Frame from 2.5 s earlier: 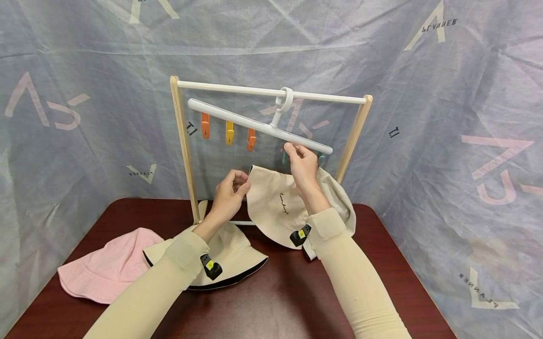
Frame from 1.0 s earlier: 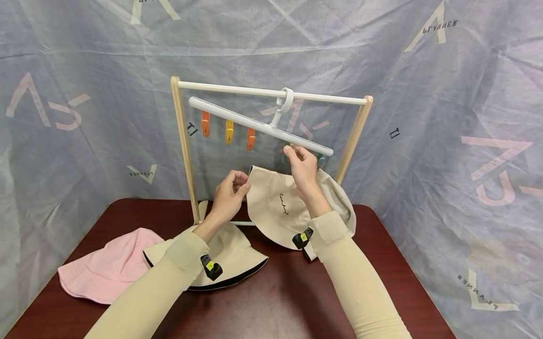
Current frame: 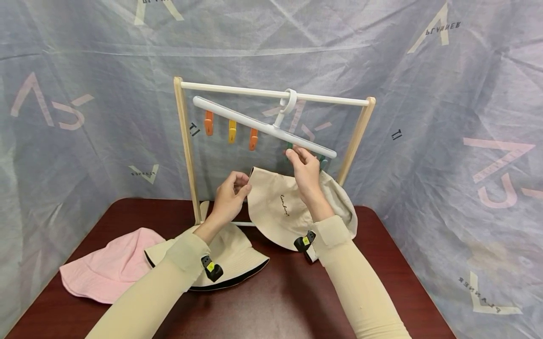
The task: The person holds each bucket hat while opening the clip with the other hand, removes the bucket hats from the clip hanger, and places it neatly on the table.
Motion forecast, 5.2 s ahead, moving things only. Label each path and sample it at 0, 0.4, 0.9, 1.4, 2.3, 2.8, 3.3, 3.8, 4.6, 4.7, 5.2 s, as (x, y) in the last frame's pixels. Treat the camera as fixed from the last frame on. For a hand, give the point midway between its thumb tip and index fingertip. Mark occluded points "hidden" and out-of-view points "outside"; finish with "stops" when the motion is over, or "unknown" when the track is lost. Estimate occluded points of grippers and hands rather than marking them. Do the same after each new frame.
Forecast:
cream bucket hat with script embroidery: (279, 208) (279, 208) (280, 210) (280, 211) (275, 215) (273, 217) stops
left hand: (250, 183) (249, 184) (248, 186) (244, 189) (234, 199) (231, 202) stops
right hand: (290, 147) (291, 147) (294, 158) (311, 168) (327, 193) (326, 202) (325, 205) (322, 208) (310, 224) (309, 225) (306, 230)

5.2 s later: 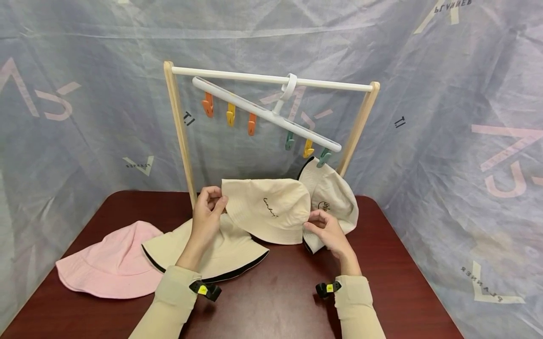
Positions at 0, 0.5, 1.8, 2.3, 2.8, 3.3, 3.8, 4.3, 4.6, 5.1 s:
cream bucket hat with script embroidery: (268, 209) (268, 209) (273, 213) (276, 216) (279, 224) (281, 234) (282, 243) (285, 244) stops
left hand: (225, 195) (225, 195) (226, 199) (229, 207) (229, 216) (229, 231) (230, 239) (235, 244) stops
right hand: (306, 222) (305, 224) (311, 220) (316, 219) (318, 222) (317, 226) (313, 228) (314, 225) stops

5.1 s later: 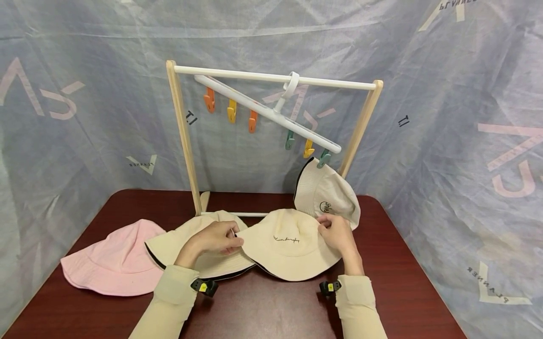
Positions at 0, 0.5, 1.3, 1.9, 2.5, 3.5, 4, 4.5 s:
left hand: (240, 243) (240, 241) (237, 242) (237, 242) (238, 233) (257, 209) (280, 190) (291, 178)
right hand: (320, 223) (320, 224) (320, 225) (321, 225) (324, 215) (332, 197) (336, 194) (339, 191)

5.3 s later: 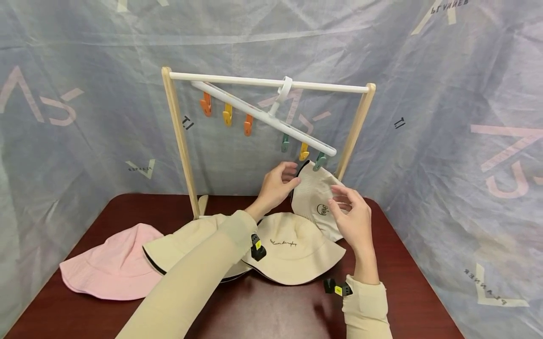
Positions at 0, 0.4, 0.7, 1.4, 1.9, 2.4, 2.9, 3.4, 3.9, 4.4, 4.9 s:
right hand: (332, 194) (333, 194) (333, 193) (334, 190) (333, 173) (332, 164) (327, 161) (321, 158) stops

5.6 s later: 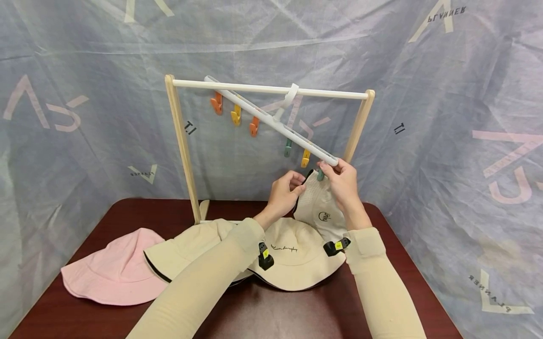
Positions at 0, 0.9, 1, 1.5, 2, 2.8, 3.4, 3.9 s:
right hand: (322, 162) (323, 162) (323, 161) (325, 159) (325, 157) (325, 154) (328, 151) (329, 151)

